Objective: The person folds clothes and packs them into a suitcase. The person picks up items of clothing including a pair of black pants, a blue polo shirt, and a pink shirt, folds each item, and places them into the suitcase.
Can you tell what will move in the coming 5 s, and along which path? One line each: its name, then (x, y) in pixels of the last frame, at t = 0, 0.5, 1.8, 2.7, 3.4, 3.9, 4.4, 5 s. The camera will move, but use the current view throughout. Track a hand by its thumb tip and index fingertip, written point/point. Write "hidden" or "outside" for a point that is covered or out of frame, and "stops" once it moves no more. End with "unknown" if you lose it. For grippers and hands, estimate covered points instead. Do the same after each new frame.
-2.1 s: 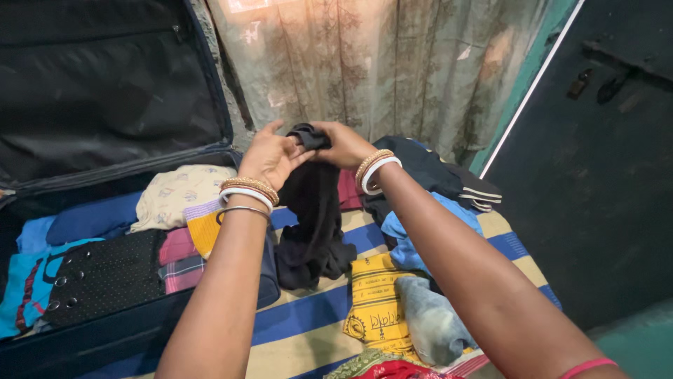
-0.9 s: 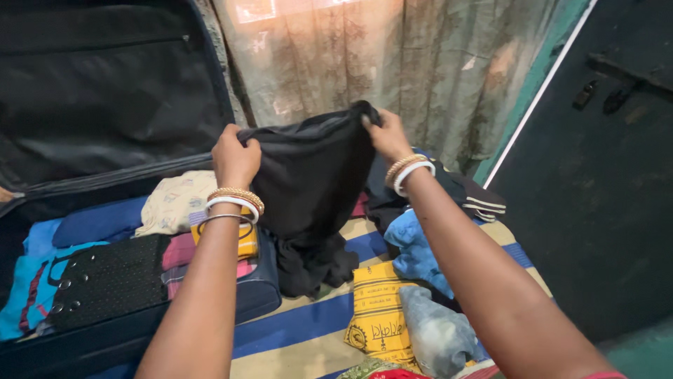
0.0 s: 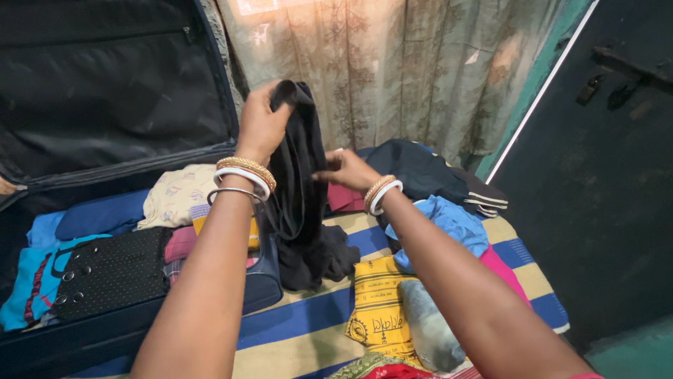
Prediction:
black pants: (299, 184) (299, 186) (319, 205) (312, 212) (315, 186) (315, 190) (307, 192) (304, 189)
left hand: (293, 97)/(294, 86) (247, 93)/(248, 88) (262, 144)/(272, 173) (253, 137)/(261, 141) (250, 131)/(240, 136) (265, 155)/(255, 129) (247, 145)/(250, 135) (246, 148)/(255, 144)
right hand: (315, 178)/(310, 172) (326, 167)/(323, 169) (345, 116)/(322, 132) (346, 124)/(348, 136) (351, 119)/(360, 122) (345, 146)/(341, 106) (348, 136)/(343, 120) (360, 136)/(355, 127)

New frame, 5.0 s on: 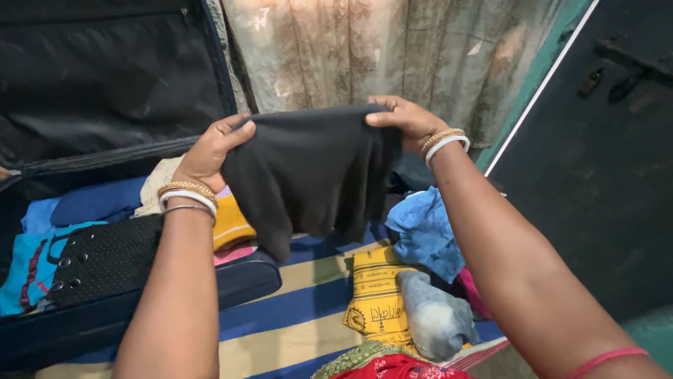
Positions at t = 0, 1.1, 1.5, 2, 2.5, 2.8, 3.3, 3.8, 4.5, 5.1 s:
black pants: (311, 174) (321, 174) (306, 163) (315, 170) (333, 197) (314, 168) (315, 168) (310, 183) (316, 181) (325, 174)
left hand: (253, 131)/(263, 127) (273, 84)/(251, 82) (291, 91)/(291, 88) (297, 178)/(305, 169) (287, 145)/(308, 148) (271, 126)/(296, 128) (257, 113)/(281, 111) (278, 135)/(266, 144) (294, 165)/(285, 138) (270, 158)/(280, 178)
right hand: (369, 120)/(364, 112) (309, 103)/(301, 89) (301, 100)/(301, 81) (295, 82)/(300, 74) (344, 118)/(352, 131) (346, 111)/(317, 136) (336, 91)/(304, 134) (324, 132)/(336, 126) (322, 167)/(325, 134) (319, 152)/(323, 131)

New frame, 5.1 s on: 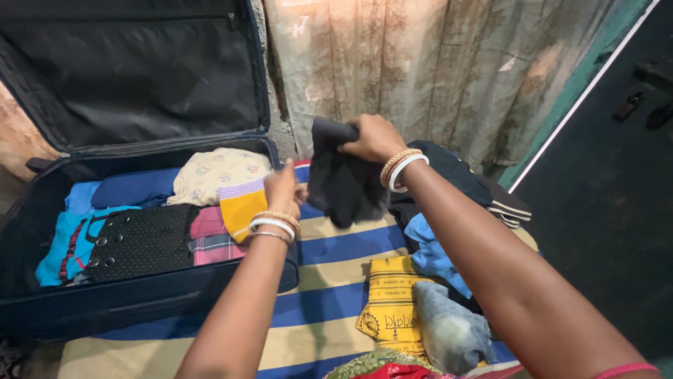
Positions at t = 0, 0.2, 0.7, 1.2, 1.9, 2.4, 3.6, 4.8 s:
black pants: (345, 174) (324, 149) (298, 135) (318, 176) (311, 170) (328, 180) stops
left hand: (291, 155)/(299, 175) (276, 170)/(316, 174) (274, 124)/(291, 118) (277, 148)/(285, 144) (287, 151)/(297, 147) (293, 151)/(308, 151) (295, 158)/(304, 158) (319, 166)/(323, 164)
right hand: (341, 152)/(346, 131) (334, 135)/(335, 114) (293, 147)/(293, 129) (345, 107)/(335, 126) (326, 99)/(296, 124) (317, 136)/(330, 136) (347, 148)/(350, 151) (348, 166)/(340, 163)

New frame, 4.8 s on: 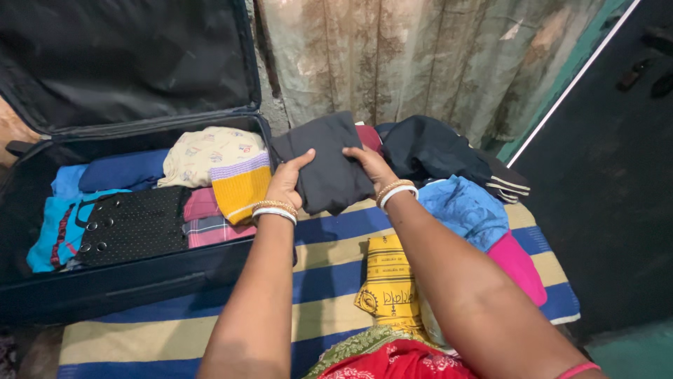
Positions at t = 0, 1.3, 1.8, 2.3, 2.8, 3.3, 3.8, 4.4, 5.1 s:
black pants: (326, 163) (206, 192) (155, 198) (96, 202) (88, 188) (91, 187) (83, 190) (96, 194) (93, 199)
left hand: (314, 149)/(319, 147) (173, 179)/(185, 177) (127, 195)/(134, 189) (82, 205)/(78, 191) (72, 188)/(32, 168) (67, 195)/(61, 173) (95, 200)/(73, 186) (105, 207)/(84, 194) (120, 211)/(87, 198)
right hand: (345, 149)/(336, 146) (230, 183)/(231, 177) (181, 186)/(183, 177) (124, 195)/(129, 186) (116, 190)/(130, 181) (111, 198)/(140, 184) (91, 199)/(97, 171) (76, 194)/(81, 180) (120, 211)/(132, 179)

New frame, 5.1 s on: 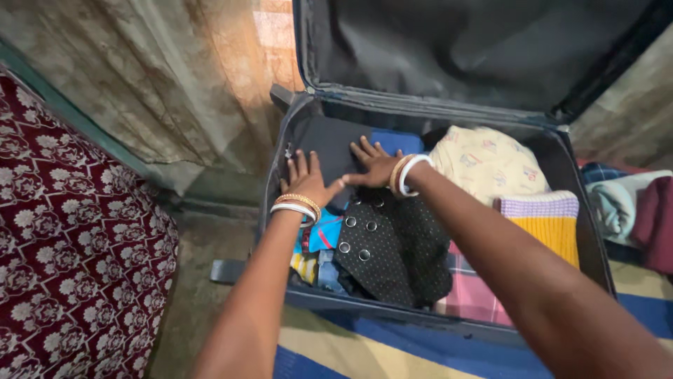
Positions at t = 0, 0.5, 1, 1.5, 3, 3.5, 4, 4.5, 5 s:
maroon shirt: (656, 221) (656, 221) (656, 221) (656, 221) (656, 221) (656, 221) (654, 217) (660, 219) outside
left hand: (346, 182)/(309, 151) (359, 266)/(341, 181) (389, 237)/(353, 167) (441, 233)/(410, 166) (664, 216)/(609, 186) outside/(631, 217) (600, 223)/(600, 238) (633, 236)/(628, 237) (661, 249)/(645, 262)
right hand: (347, 182)/(355, 143) (373, 250)/(352, 177) (377, 230)/(390, 163) (414, 180)/(445, 139) outside outside (654, 279)/outside outside outside

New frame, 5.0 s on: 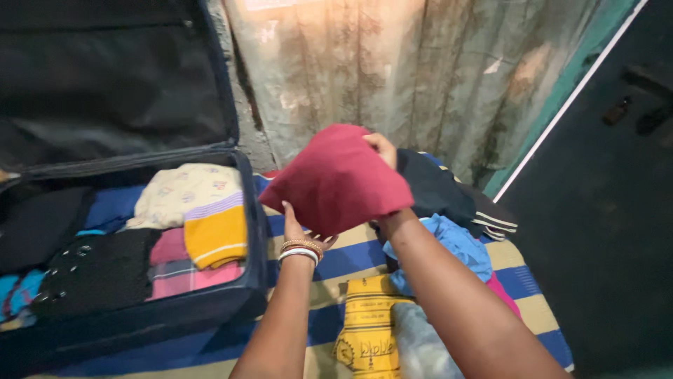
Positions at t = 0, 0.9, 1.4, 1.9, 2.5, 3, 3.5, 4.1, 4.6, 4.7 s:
maroon shirt: (339, 179) (328, 238) (364, 205) (339, 242) (340, 229) (332, 244) (333, 238) (338, 201) (351, 211) (349, 209)
left hand: (284, 204)/(308, 217) (298, 196)/(301, 197) (358, 238)/(341, 204) (298, 187)/(293, 183) (314, 187)/(304, 195) (307, 177)/(308, 182) (330, 202)/(312, 155) (291, 137)/(283, 124) (309, 194)/(301, 167) (306, 188)/(296, 167)
right hand: (358, 144)/(356, 142) (344, 204)/(346, 197) (377, 165)/(365, 167) (358, 194)/(343, 183) (350, 160)/(338, 165) (318, 187)/(314, 181) (331, 189)/(317, 169) (358, 201)/(349, 197) (352, 166)/(344, 159) (349, 160)/(343, 149)

